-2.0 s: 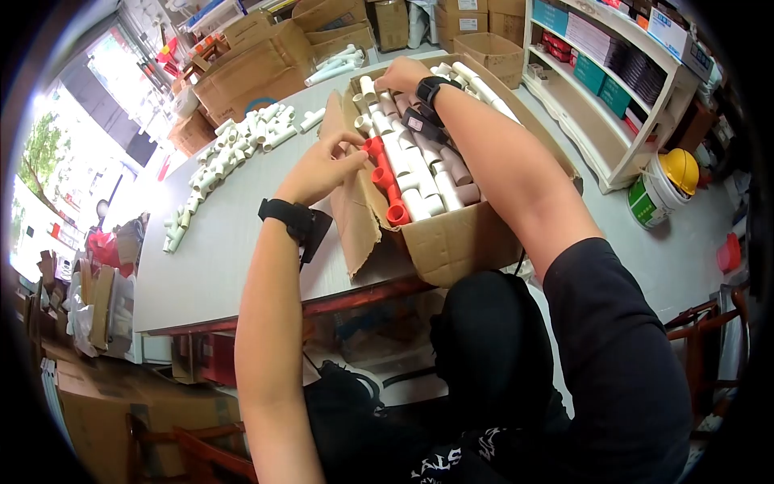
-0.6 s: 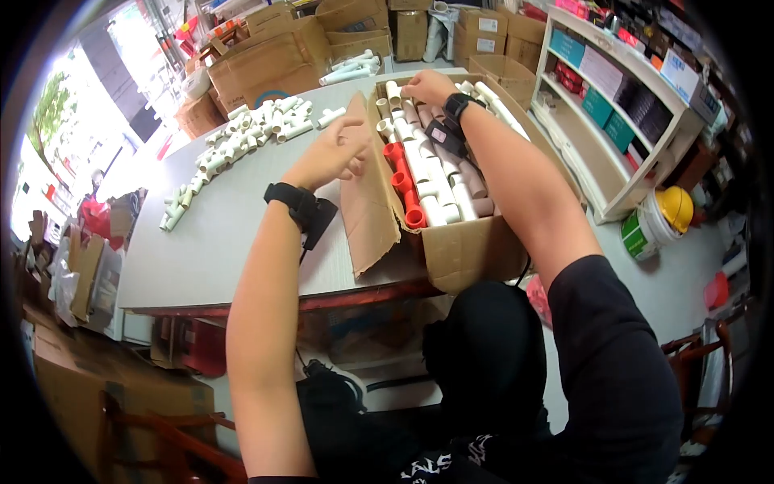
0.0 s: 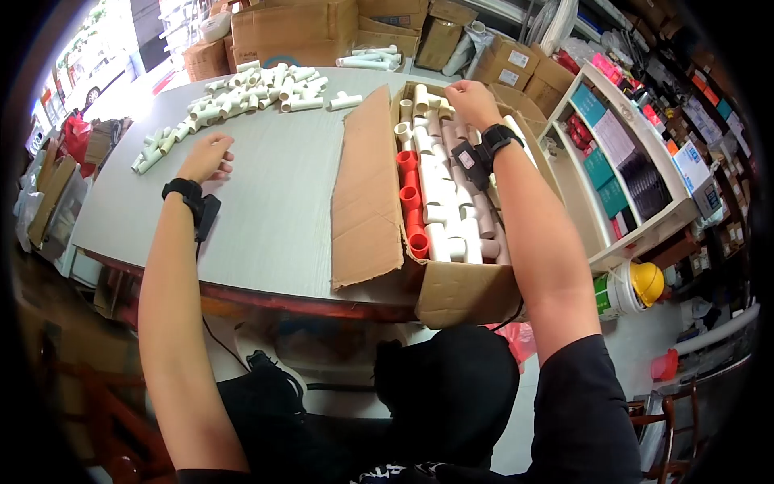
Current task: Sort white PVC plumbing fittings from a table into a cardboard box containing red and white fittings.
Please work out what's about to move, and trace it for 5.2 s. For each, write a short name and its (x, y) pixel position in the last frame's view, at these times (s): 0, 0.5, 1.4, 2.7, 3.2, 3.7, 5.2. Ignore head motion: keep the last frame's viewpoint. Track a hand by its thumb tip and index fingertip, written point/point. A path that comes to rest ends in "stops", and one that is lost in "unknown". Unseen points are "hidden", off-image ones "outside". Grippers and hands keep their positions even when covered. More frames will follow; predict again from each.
white PVC tee fitting: (421, 98) (421, 98) (415, 89) (407, 103) (407, 104) (414, 88) (403, 70)
left hand: (231, 139)/(231, 144) (154, 177)/(155, 179) (156, 180)/(158, 184) (161, 187)/(163, 193) (162, 188)/(163, 193) (159, 187)/(164, 190) (171, 148)/(165, 146)
right hand: (450, 91)/(450, 93) (436, 93)/(435, 83) (420, 86)/(417, 84) (404, 108)/(406, 103) (402, 111)/(402, 103) (421, 87)/(420, 88) (426, 70)/(428, 84)

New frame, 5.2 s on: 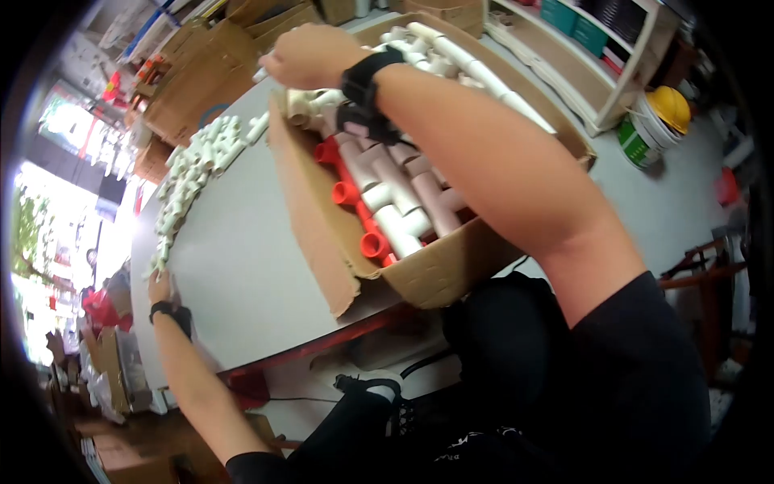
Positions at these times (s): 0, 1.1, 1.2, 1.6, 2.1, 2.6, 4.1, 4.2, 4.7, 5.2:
white PVC tee fitting: (262, 74) hidden hidden hidden hidden hidden hidden hidden (284, 102) hidden
cream PVC tee fitting: hidden hidden hidden (161, 278) (230, 146) (295, 124) (311, 126) (311, 127) (287, 150) hidden
left hand: (164, 270)/(160, 270) (166, 276)/(161, 271) (171, 282)/(166, 276) (163, 269)/(161, 264) (219, 132)/(239, 141) (312, 113)/(294, 119) (319, 137)/(299, 113) (319, 142)/(299, 114) (284, 154)/(271, 138) (166, 226)/(183, 228)
right hand: (270, 62)/(290, 68) (259, 77)/(280, 79) (260, 75)/(281, 78) (267, 66)/(283, 68) (283, 41)/(298, 48) (291, 37)/(299, 46) (301, 103)/(301, 96) (301, 104)/(300, 99) (277, 90)/(287, 83) (160, 135)/(200, 138)

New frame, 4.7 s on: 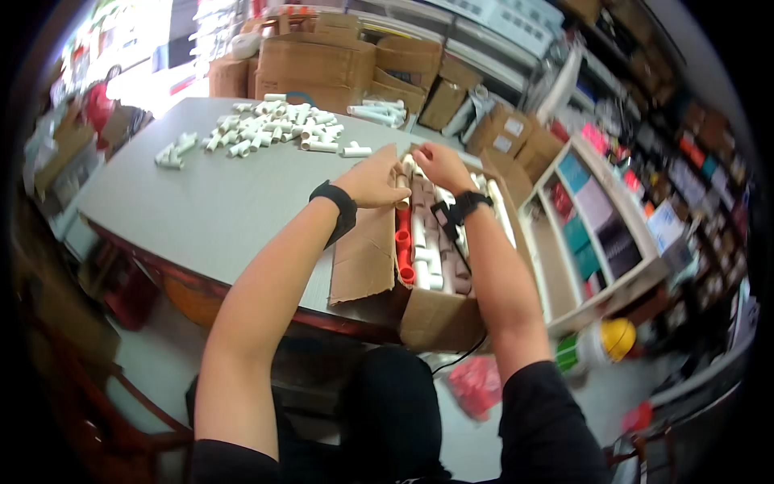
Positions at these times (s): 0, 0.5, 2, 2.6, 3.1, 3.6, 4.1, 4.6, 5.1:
white PVC pipe fitting: hidden hidden hidden hidden hidden (231, 151) (313, 125) (390, 190) (407, 207)
left hand: (404, 191)/(398, 175) (267, 136)/(271, 151) (222, 146)/(231, 149) (226, 139)/(238, 142) (223, 150)/(227, 157) (220, 153)/(226, 158) (292, 120)/(306, 119) (403, 196)/(396, 175) (388, 195)/(388, 190)
right hand: (415, 154)/(419, 154) (376, 108)/(381, 134) (239, 164)/(245, 148) (237, 168)/(243, 152) (240, 170)/(244, 158) (236, 158)/(239, 142) (314, 109)/(322, 108) (393, 184)/(400, 173) (402, 217)/(407, 201)

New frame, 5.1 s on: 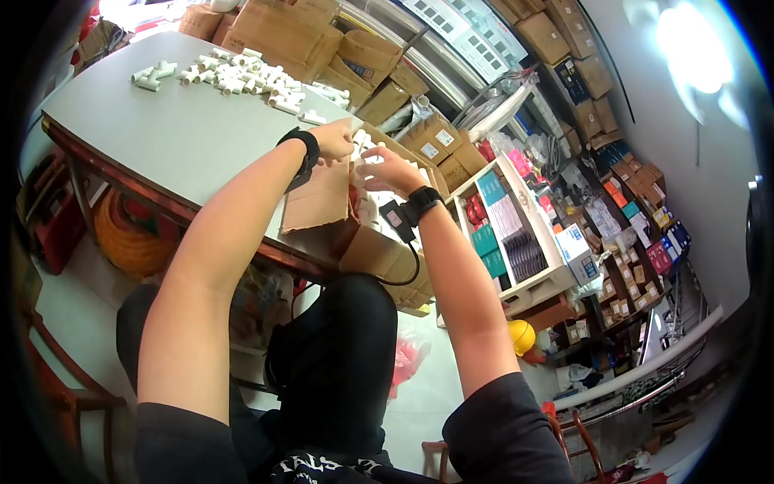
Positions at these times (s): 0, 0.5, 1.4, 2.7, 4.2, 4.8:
left hand: (353, 150)/(350, 149) (338, 153)/(335, 153) (312, 137)/(310, 141) (273, 95)/(267, 105) (278, 84)/(272, 98) (278, 93)/(271, 105)
right hand: (362, 168)/(364, 160) (352, 172)/(358, 164) (355, 131)/(360, 136) (301, 101)/(302, 106) (294, 98)/(296, 105) (283, 120)/(291, 119)

